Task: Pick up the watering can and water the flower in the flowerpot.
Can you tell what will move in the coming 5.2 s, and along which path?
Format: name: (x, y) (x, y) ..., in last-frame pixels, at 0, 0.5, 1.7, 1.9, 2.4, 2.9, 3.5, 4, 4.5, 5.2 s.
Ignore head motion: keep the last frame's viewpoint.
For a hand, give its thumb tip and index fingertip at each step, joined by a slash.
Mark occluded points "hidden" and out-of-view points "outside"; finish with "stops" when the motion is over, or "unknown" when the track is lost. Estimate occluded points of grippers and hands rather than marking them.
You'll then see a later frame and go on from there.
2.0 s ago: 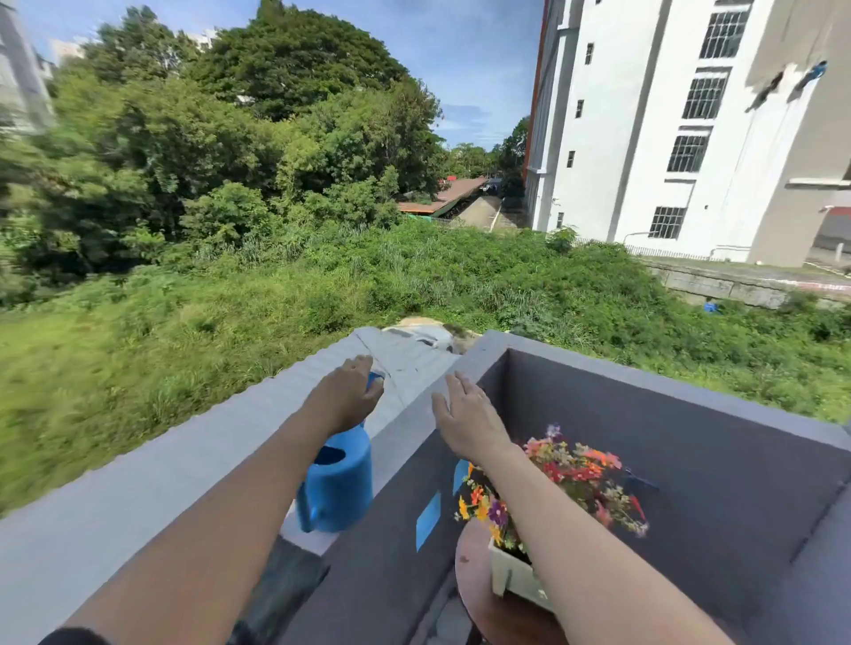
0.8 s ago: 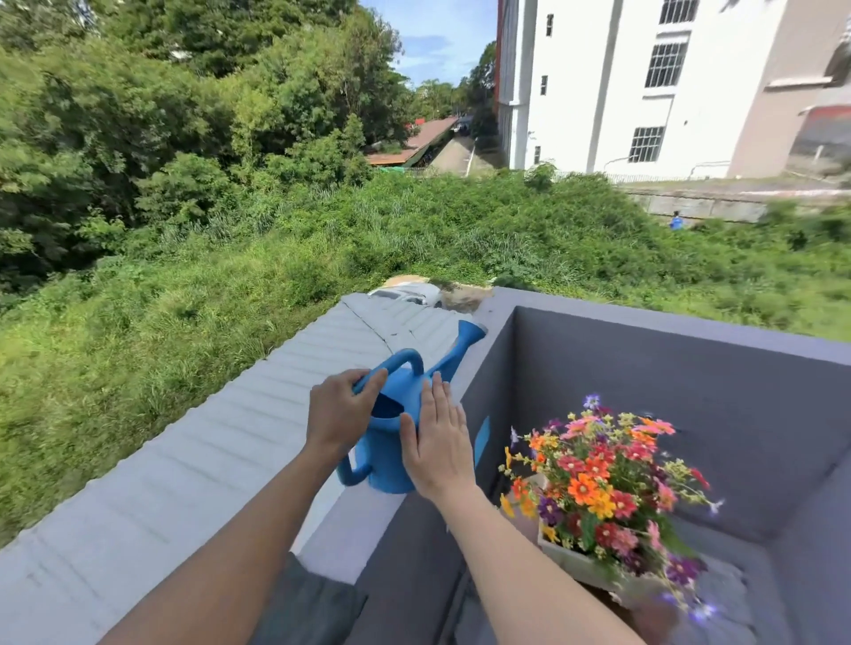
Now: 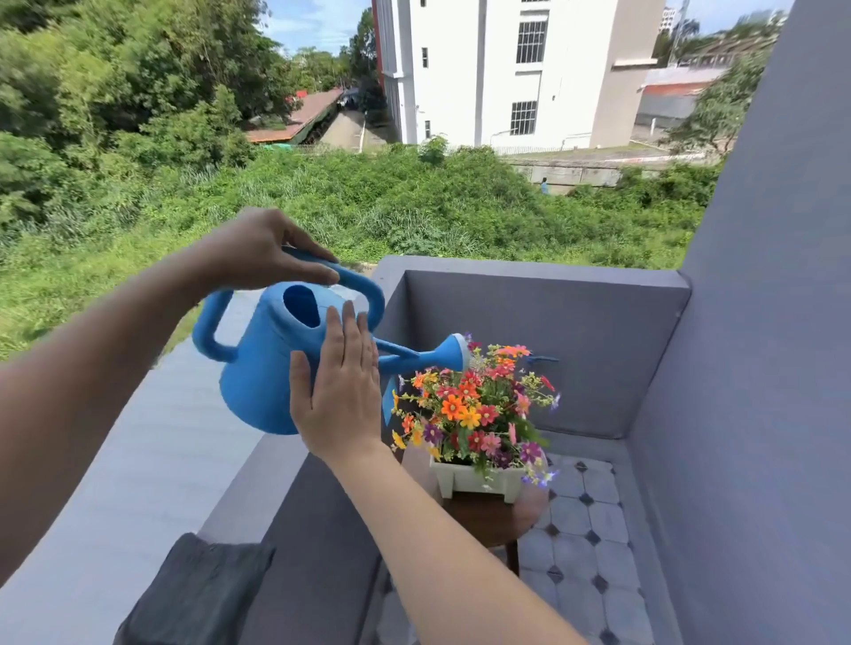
blue watering can: (286, 356) (276, 344) (277, 348) (300, 334) (282, 321) (286, 300) (275, 350) (245, 322) (252, 325) (279, 331)
left hand: (337, 280)/(337, 265) (360, 283)/(357, 272) (374, 270)/(368, 268) (395, 254)/(384, 253) (388, 251)/(376, 248) (389, 233)/(379, 233) (392, 279)/(383, 276) (368, 257)/(359, 254) (372, 247)/(362, 246) (382, 246)/(371, 248)
right hand: (302, 350)/(334, 304) (295, 343)/(335, 306) (315, 339)/(344, 290) (342, 320)/(370, 273) (320, 314)/(359, 265) (320, 294)/(364, 254) (314, 351)/(351, 294) (286, 325)/(330, 272) (296, 320)/(339, 264) (316, 320)/(354, 263)

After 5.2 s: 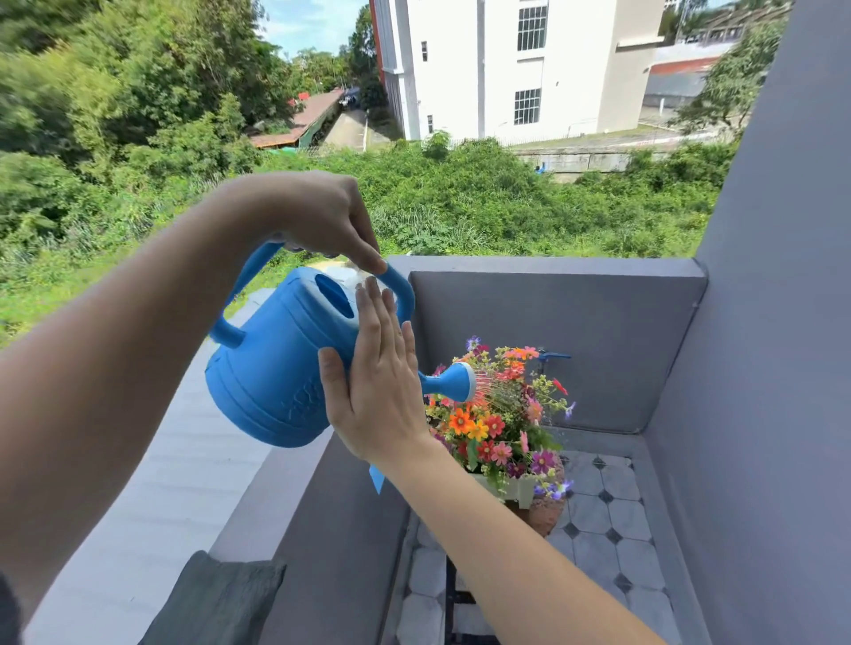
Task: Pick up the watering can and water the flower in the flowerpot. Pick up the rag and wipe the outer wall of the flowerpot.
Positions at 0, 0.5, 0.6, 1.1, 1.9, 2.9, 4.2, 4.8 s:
blue watering can: (290, 356) (277, 335) (269, 348) (320, 360) (326, 437) (270, 456) (298, 444) (298, 444)
dark gray and yellow rag: (215, 601) (215, 601) (215, 601) (215, 601) (215, 601) (215, 601) (263, 624) (255, 606)
left hand: (389, 264)/(379, 266) (376, 257)/(361, 254) (375, 266)/(362, 261) (430, 260)/(410, 256) (316, 321)/(308, 322) (236, 429)/(239, 442) (248, 589)/(216, 607) (240, 577)/(214, 570)
right hand: (326, 344)/(363, 283) (322, 328)/(355, 279) (318, 336)/(352, 284) (377, 346)/(406, 286) (335, 408)/(352, 330) (277, 435)/(291, 405) (283, 587)/(295, 569) (273, 546)/(277, 536)

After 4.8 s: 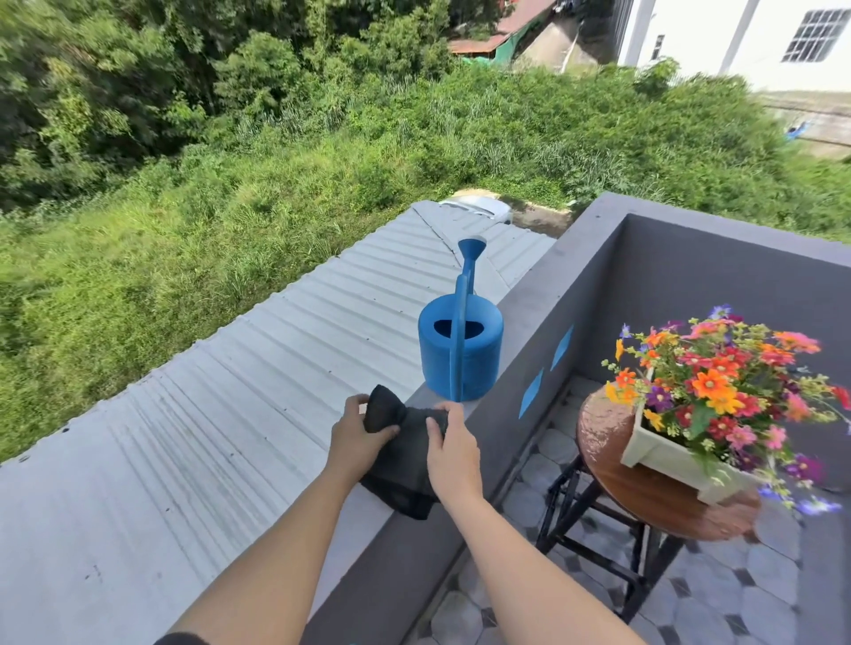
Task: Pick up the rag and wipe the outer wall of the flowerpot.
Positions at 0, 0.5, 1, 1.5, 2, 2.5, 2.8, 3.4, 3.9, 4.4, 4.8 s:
dark gray and yellow rag: (402, 452) (527, 448) (588, 458) (607, 442) (607, 412) (616, 407) (621, 423) (642, 402) (676, 332) (689, 287) (706, 293)
pale square flowerpot with colorful flowers: (711, 412) (711, 412) (711, 412) (706, 391) (707, 373) (708, 376) (719, 368) (718, 362) (753, 302) (796, 219) (818, 197)
left hand: (396, 426)/(378, 412) (526, 403)/(526, 402) (593, 421)/(580, 417) (617, 413)/(613, 404) (625, 389)/(617, 383) (645, 413)/(625, 414) (659, 429)/(628, 413) (623, 422)/(642, 382) (679, 338)/(689, 308) (678, 318)/(729, 282) (704, 314)/(758, 295)
right hand: (432, 415)/(434, 409) (593, 425)/(597, 424) (719, 512)/(727, 515) (689, 461)/(693, 479) (675, 444)/(674, 452) (693, 443)/(697, 445) (706, 431)/(706, 432) (709, 419)/(705, 420) (747, 360)/(763, 354) (816, 263)/(804, 269) (821, 253)/(795, 259)

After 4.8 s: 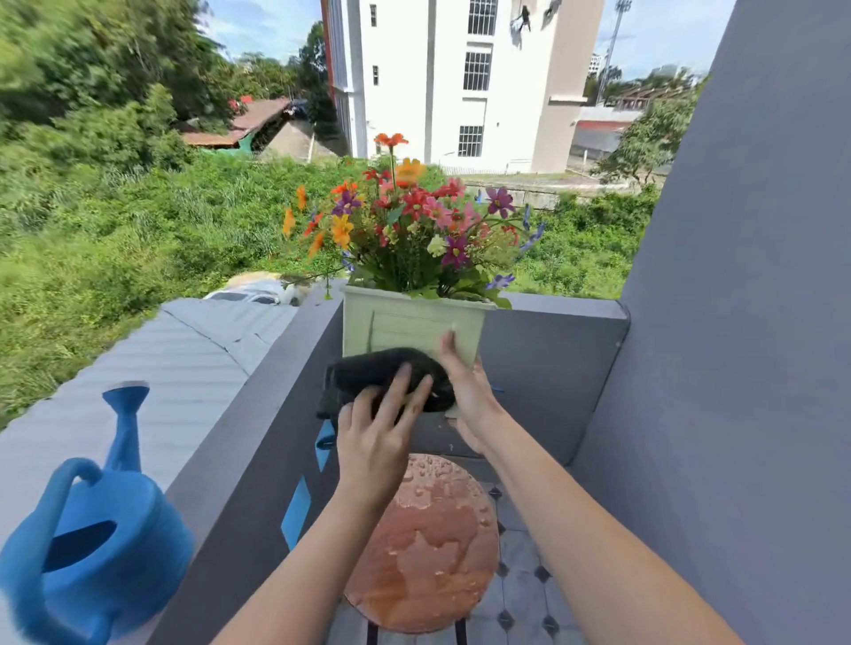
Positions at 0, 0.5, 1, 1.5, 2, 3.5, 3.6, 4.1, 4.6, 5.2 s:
dark gray and yellow rag: (383, 380) (338, 341) (346, 334) (350, 309) (353, 317) (318, 325) (336, 333) (364, 329) (370, 368) (346, 306)
pale square flowerpot with colorful flowers: (415, 286) (426, 287) (426, 279) (430, 284) (434, 284) (403, 251) (417, 256) (447, 237) (445, 269) (451, 284)
left hand: (387, 402)/(420, 372) (351, 364)/(362, 319) (354, 350)/(351, 310) (331, 313)/(336, 274) (340, 322)/(331, 286) (343, 341)/(298, 297) (355, 355)/(315, 299) (372, 375)/(391, 329) (375, 400)/(405, 361) (331, 272)/(341, 237)
right hand: (436, 332)/(436, 331) (454, 327)/(448, 332) (474, 317)/(453, 327) (469, 327)/(439, 345) (476, 330)/(437, 351) (432, 323)/(435, 309) (439, 333)/(435, 322) (473, 325)/(444, 319) (481, 345)/(445, 343) (496, 384)/(451, 356)

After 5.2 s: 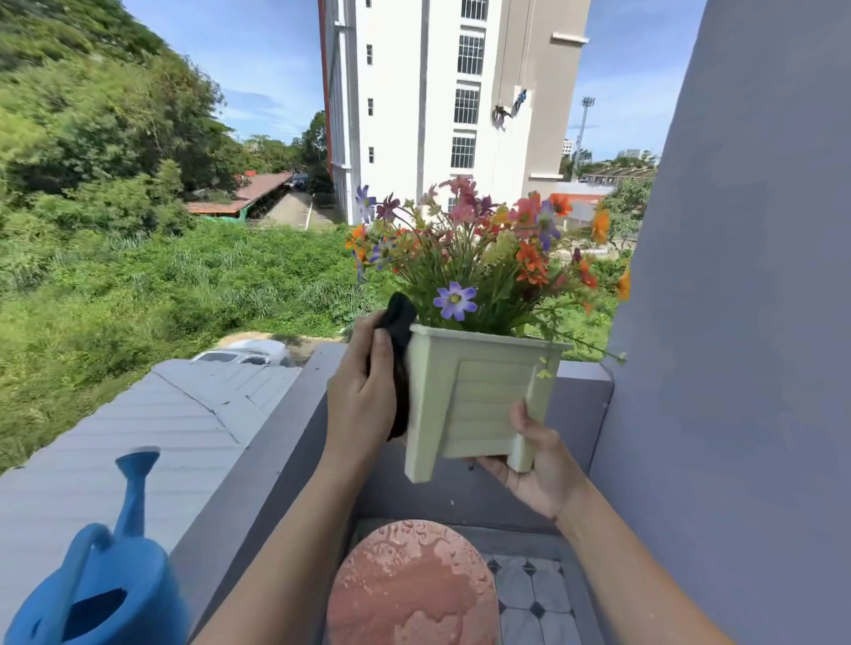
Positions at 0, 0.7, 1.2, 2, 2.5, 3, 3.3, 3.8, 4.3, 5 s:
dark gray and yellow rag: (396, 356) (405, 349) (419, 338) (339, 358) (340, 344) (332, 361) (358, 373) (402, 339) (412, 333) (407, 327)
pale square flowerpot with colorful flowers: (479, 339) (484, 326) (484, 306) (447, 288) (437, 282) (423, 300) (445, 313) (476, 317) (467, 343) (474, 315)
left hand: (385, 329)/(393, 302) (398, 356)/(394, 320) (415, 360)/(414, 310) (363, 338)/(363, 332) (364, 335)/(346, 323) (359, 360)/(322, 337) (389, 382)/(341, 354) (405, 362)/(392, 315) (413, 346)/(412, 323) (400, 346)/(437, 316)
right hand: (525, 418)/(477, 400) (528, 409)/(485, 391) (530, 386)/(488, 375) (528, 353)/(469, 363) (479, 387)/(453, 367) (507, 356)/(455, 359) (473, 381)/(473, 382) (513, 386)/(508, 376) (507, 407)/(515, 384) (521, 379)/(533, 357)

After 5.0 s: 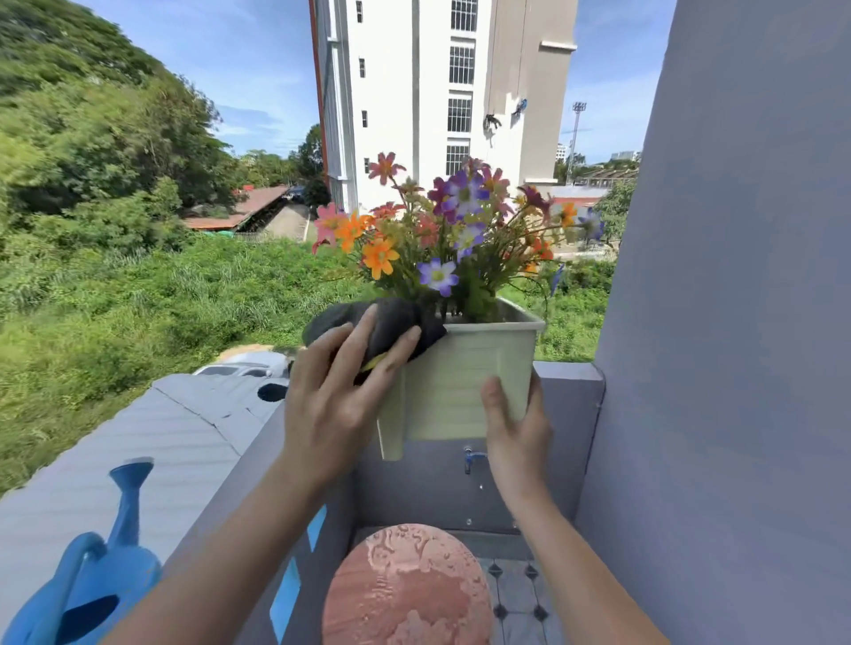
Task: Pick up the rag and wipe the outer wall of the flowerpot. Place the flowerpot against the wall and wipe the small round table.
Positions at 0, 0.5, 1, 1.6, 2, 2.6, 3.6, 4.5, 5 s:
dark gray and yellow rag: (378, 332) (403, 348) (395, 368) (394, 474) (389, 585) (418, 644) (446, 551) (379, 638) outside
pale square flowerpot with colorful flowers: (445, 319) (468, 313) (480, 308) (483, 349) (475, 419) (522, 412) (547, 411) (517, 406) (512, 399)
left hand: (372, 351)/(405, 321) (408, 386)/(418, 349) (398, 380)/(393, 350) (389, 424)/(395, 438) (383, 565)/(389, 559) (423, 642)/(421, 641) (460, 540)/(452, 520) (400, 644)/(372, 625) outside
right hand: (490, 379)/(505, 358) (513, 364)/(507, 359) (532, 357)/(519, 351) (519, 409)/(518, 403) (503, 469)/(511, 466) (544, 459)/(547, 461) (575, 466)/(570, 467) (545, 460)/(544, 461) (538, 452)/(539, 451)

